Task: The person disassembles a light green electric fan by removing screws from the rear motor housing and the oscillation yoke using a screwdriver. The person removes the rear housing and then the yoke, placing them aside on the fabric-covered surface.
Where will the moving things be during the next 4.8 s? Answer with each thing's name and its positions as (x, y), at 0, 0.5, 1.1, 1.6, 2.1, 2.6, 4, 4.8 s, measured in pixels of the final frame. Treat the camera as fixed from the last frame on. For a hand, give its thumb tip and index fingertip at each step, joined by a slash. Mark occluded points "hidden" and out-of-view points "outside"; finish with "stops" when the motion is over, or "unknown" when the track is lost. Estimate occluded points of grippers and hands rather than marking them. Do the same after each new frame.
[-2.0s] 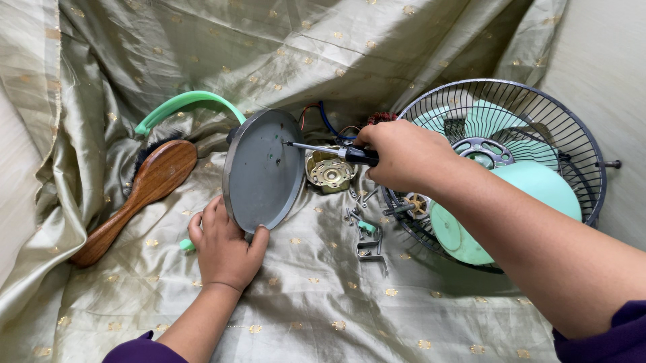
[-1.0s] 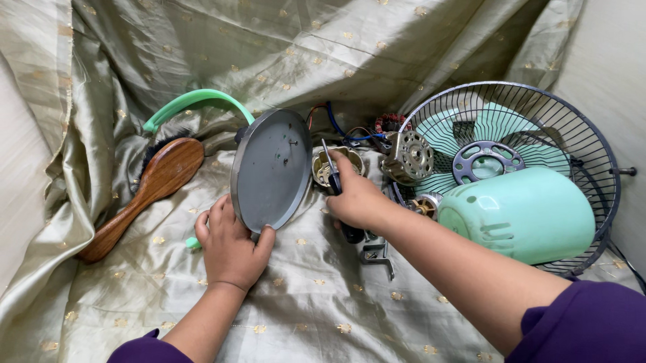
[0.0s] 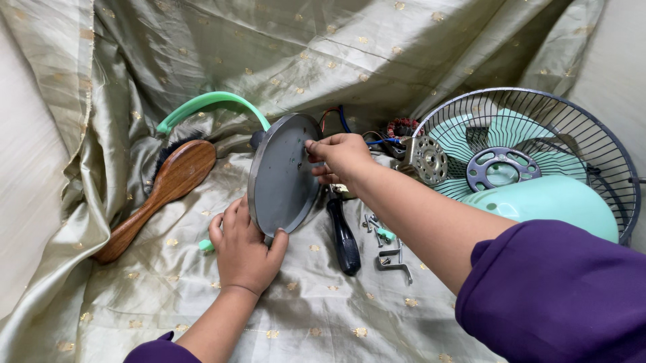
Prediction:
black-handled screwdriver: (340, 224) (340, 224) (340, 224) (340, 224) (340, 224) (340, 224) (371, 197) (379, 185)
right hand: (307, 143)/(312, 152) (307, 141)/(311, 145) (308, 144)/(320, 147) (307, 147)/(317, 149) (317, 151)/(314, 143) (348, 199)/(347, 193) (355, 210)/(363, 186) (379, 196)/(375, 175)

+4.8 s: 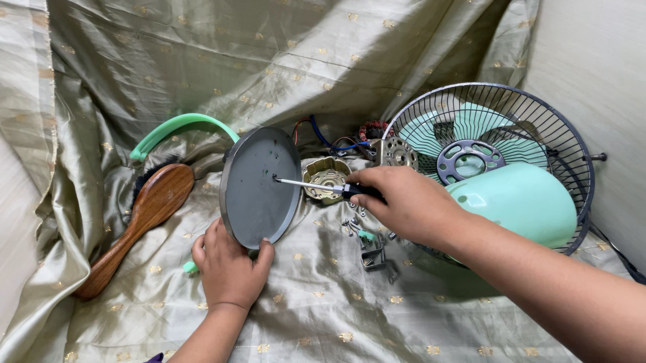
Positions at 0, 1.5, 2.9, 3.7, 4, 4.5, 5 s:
black-handled screwdriver: (353, 190) (343, 184) (340, 180) (338, 181) (334, 190) (338, 188) (342, 190)
right hand: (354, 200)/(350, 181) (329, 205)/(344, 172) (353, 187)/(344, 176) (349, 191)/(337, 175) (339, 195)/(328, 182) (344, 204)/(341, 185) (351, 202)/(333, 174)

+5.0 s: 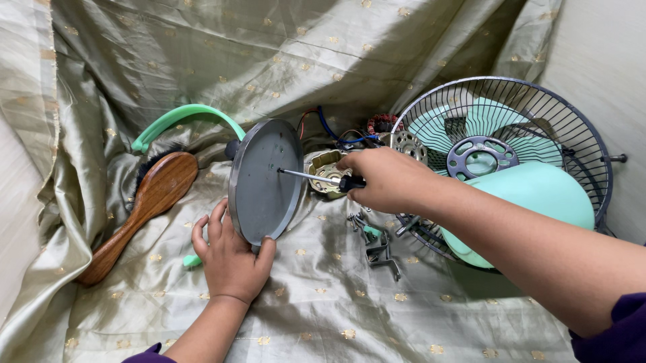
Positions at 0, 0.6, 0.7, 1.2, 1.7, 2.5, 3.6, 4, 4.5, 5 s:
black-handled screwdriver: (349, 183) (348, 179) (348, 179) (349, 181) (348, 185) (345, 184) (333, 222) (326, 235) stops
round grey metal plate: (266, 182) (266, 181) (265, 181) (266, 182) (265, 182) (266, 181) (267, 177) (275, 173) (285, 174) (287, 174)
green curved fan yoke: (240, 133) (241, 134) (241, 133) (240, 134) (239, 133) (241, 133) (238, 132) (245, 143) (260, 177) (262, 177)
small metal screw: (280, 170) (280, 170) (280, 170) (280, 170) (280, 170) (280, 170) (280, 170) (280, 170) (290, 165) (299, 164)
left hand: (269, 240)/(250, 205) (269, 240)/(249, 204) (268, 239)/(249, 205) (269, 240)/(249, 204) (270, 239)/(249, 204) (269, 238)/(249, 204) (278, 234)/(248, 202) (285, 229)/(266, 210) (285, 232)/(270, 203) (284, 230)/(265, 201)
right hand: (358, 195)/(340, 166) (345, 194)/(343, 169) (347, 189)/(341, 174) (349, 203)/(347, 178) (353, 204)/(343, 180) (356, 197)/(341, 177) (326, 236)/(322, 189) (303, 202)/(300, 185) (295, 164)/(295, 168) (304, 164)/(304, 168)

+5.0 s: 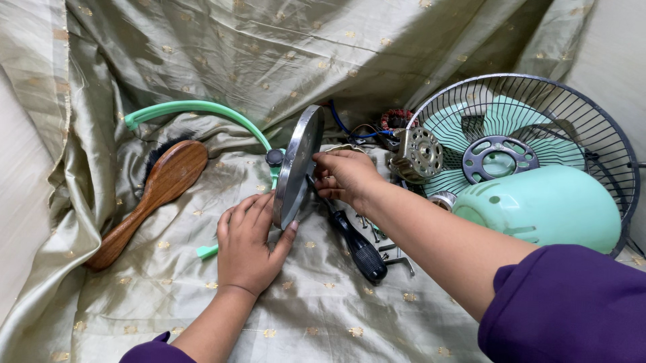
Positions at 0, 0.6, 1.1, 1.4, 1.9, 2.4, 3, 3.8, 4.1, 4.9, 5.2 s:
round grey metal plate: (299, 167) (300, 169) (325, 178) (329, 175) (351, 134) (430, 117) (379, 128) (373, 125) stops
left hand: (295, 225)/(277, 194) (295, 226)/(282, 197) (297, 240)/(295, 194) (298, 236)/(288, 196) (295, 230)/(281, 194) (291, 228)/(277, 197) (290, 229)/(277, 200) (289, 228)/(278, 198) (291, 222)/(275, 185) (290, 187)/(274, 148) (289, 182)/(273, 146)
right hand: (317, 158)/(317, 162) (354, 213)/(347, 203) (353, 144)/(331, 166) (358, 139)/(342, 153) (398, 115)/(380, 120) (435, 127)/(441, 114) (395, 148)/(424, 89) (345, 253)/(335, 227) stops

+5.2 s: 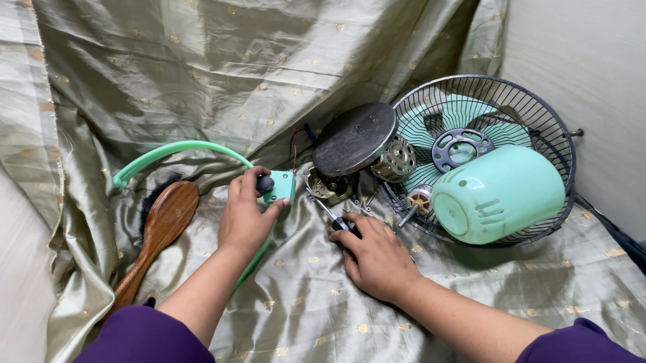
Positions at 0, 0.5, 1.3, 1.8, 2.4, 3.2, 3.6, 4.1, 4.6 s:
black-handled screwdriver: (340, 224) (340, 224) (341, 232) (349, 209) (339, 208) (359, 171) (318, 217) (303, 251) (291, 256)
green curved fan yoke: (278, 187) (280, 187) (321, 196) (308, 161) (281, 188) (288, 214) (255, 208) (281, 210) (272, 208)
left hand: (285, 203)/(263, 174) (301, 190)/(262, 175) (336, 224)/(319, 170) (316, 179)/(284, 144) (263, 192)/(247, 150) (297, 225)/(294, 195) (272, 218)/(252, 190) (287, 230)/(268, 195) (275, 225)/(251, 200)
right hand: (348, 257)/(336, 236) (347, 257)/(337, 237) (349, 253)/(341, 230) (338, 207)/(337, 187) (324, 187)/(336, 179) (347, 161)/(354, 151) (317, 212)/(314, 194) (310, 230)/(305, 228) (313, 229)/(297, 246)

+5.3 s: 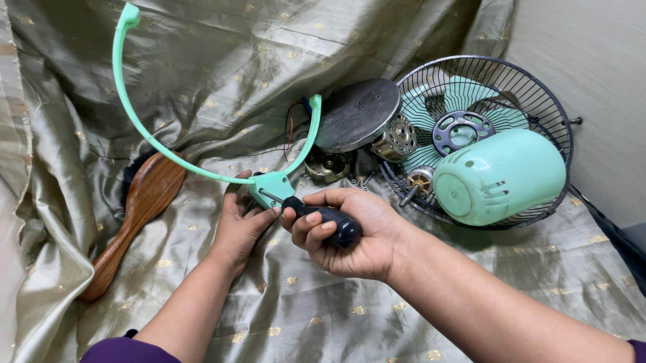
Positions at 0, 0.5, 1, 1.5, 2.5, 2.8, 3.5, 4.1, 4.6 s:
black-handled screwdriver: (311, 214) (318, 210) (320, 221) (311, 218) (323, 218) (316, 217) (327, 211) (323, 224) (332, 213)
left hand: (277, 210)/(249, 173) (276, 212)/(250, 173) (279, 215)/(253, 174) (277, 213)/(251, 173) (278, 211)/(250, 189) stops
right hand: (306, 197)/(293, 213) (316, 192)/(301, 207) (310, 210)/(303, 218) (311, 233)/(297, 208) (309, 214)/(309, 212) (318, 236)/(321, 212) (318, 199)/(309, 219) (324, 244)/(304, 208) (324, 209)/(321, 200)

